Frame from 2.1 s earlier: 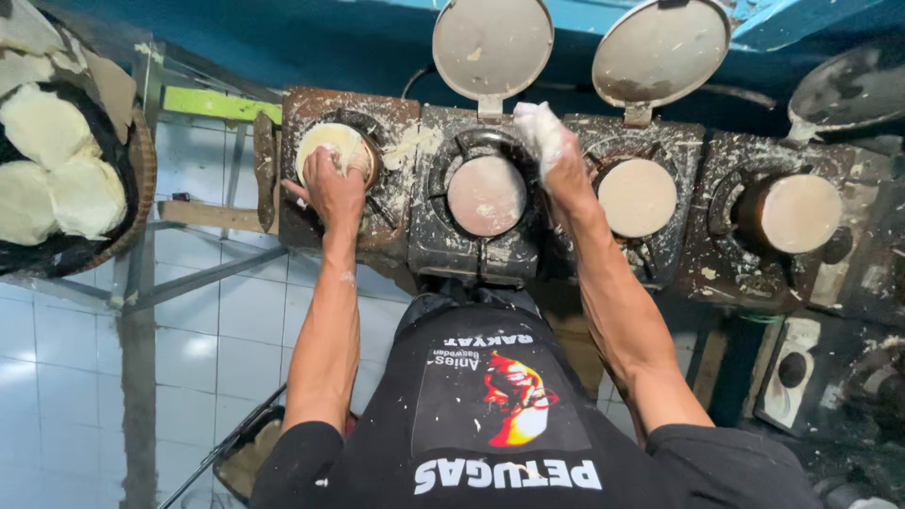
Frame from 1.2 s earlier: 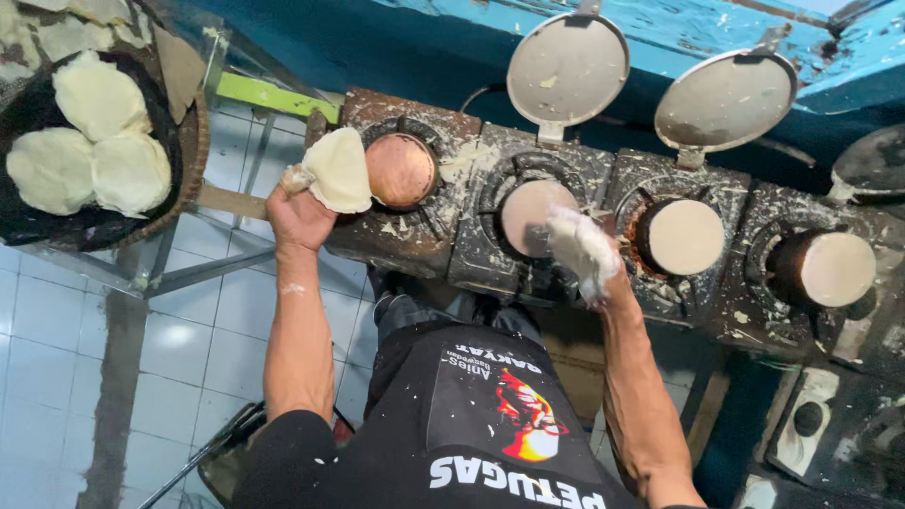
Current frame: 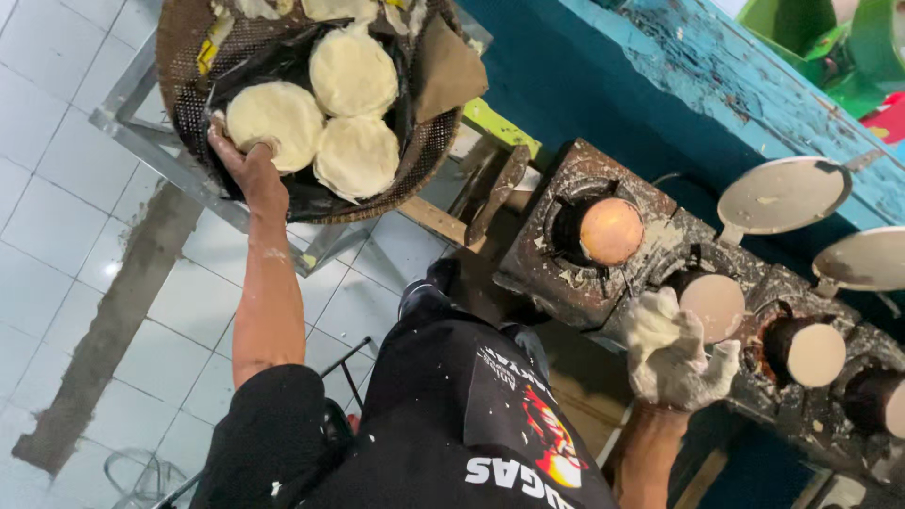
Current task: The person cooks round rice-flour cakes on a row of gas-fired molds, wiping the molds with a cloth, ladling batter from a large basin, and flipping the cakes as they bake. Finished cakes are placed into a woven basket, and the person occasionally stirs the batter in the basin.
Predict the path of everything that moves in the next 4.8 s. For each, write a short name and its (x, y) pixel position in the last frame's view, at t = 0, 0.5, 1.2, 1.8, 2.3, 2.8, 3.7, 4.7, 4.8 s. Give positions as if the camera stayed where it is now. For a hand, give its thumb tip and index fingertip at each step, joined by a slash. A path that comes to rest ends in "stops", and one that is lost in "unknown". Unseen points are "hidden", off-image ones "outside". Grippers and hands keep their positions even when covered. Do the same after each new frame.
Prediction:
sticky white lump of dough: (674, 353) (664, 412) (654, 424) (613, 237) (628, 224) (598, 211) (713, 505) outside outside
left hand: (266, 139)/(219, 106) (328, 151)/(298, 115) (558, 267)/(588, 251) (444, 260)/(439, 251) (480, 235)/(482, 221) (447, 251)/(452, 233) (471, 313)/(468, 314) outside outside
right hand: (731, 340)/(683, 307) (696, 414)/(670, 381) (693, 420)/(663, 383) (607, 237)/(610, 220) (584, 232)/(589, 227) (572, 210)/(590, 193) outside/(731, 481) outside outside

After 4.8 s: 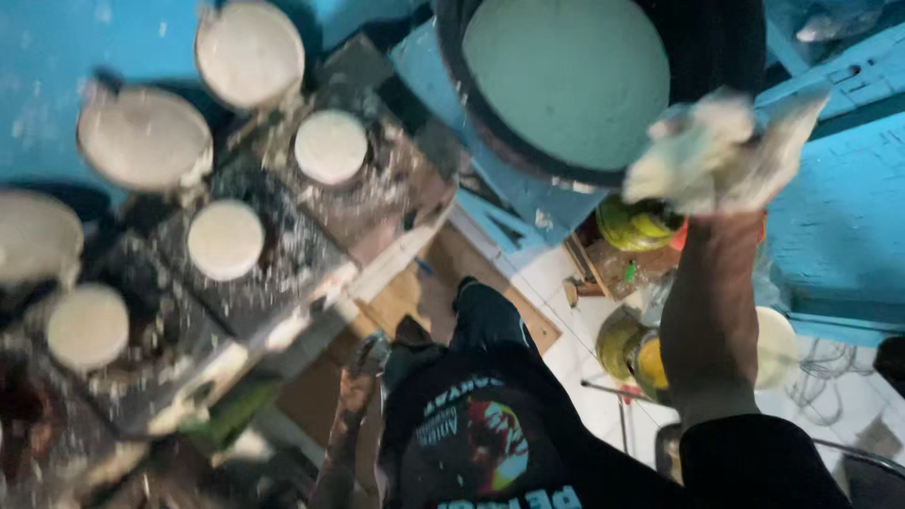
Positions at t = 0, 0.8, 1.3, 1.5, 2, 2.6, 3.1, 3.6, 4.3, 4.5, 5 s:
sticky white lump of dough: (714, 158) (574, 89) (575, 158) (610, 78) outside (625, 21) (548, 121) hidden hidden hidden hidden
left hand: (379, 344)/(380, 326) (525, 115)/(522, 89) (489, 117)/(488, 100) (391, 144)/(365, 115) (349, 134)/(299, 112) (366, 164)/(339, 151) (450, 149)/(437, 130) (547, 117)/(543, 95) (538, 113)/(526, 93) (540, 114)/(529, 94) (541, 111)/(533, 91)
right hand: (794, 112)/(735, 70) (559, 109)/(565, 105) (555, 146)/(554, 157) (644, 60)/(617, 84) outside (634, 60)/(624, 16) (543, 89)/(542, 91) (715, 175)/(720, 171) (660, 188)/(669, 176) (664, 188)/(671, 186) (672, 186)/(678, 188)

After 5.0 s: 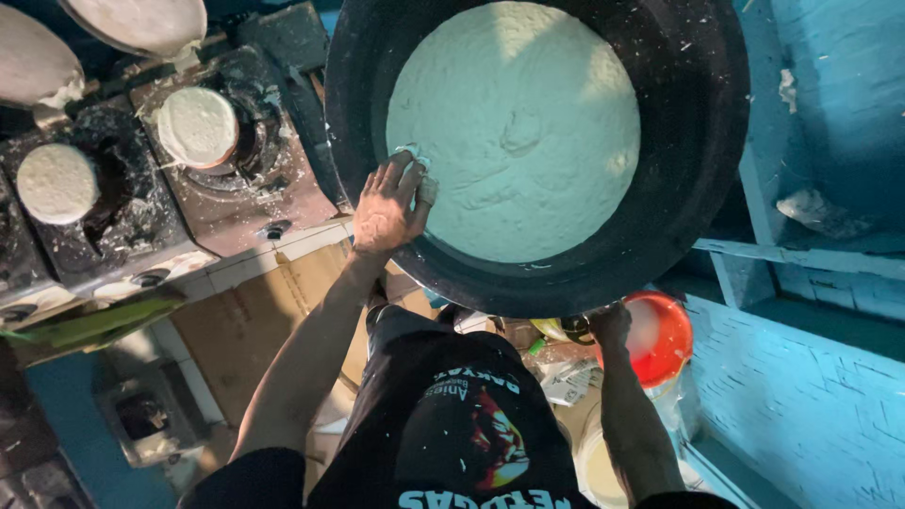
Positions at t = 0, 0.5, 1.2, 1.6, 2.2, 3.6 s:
left hand: (426, 189)/(421, 165) (426, 191)/(419, 165) (426, 189)/(418, 164) (427, 189)/(419, 165) (433, 198)/(428, 174) (303, 176)/(282, 148)
right hand: (587, 301)/(593, 305) (577, 305)/(590, 312) (573, 306)/(580, 297) (584, 300)/(595, 295) (706, 313)/(714, 317) (470, 214)/(466, 228)

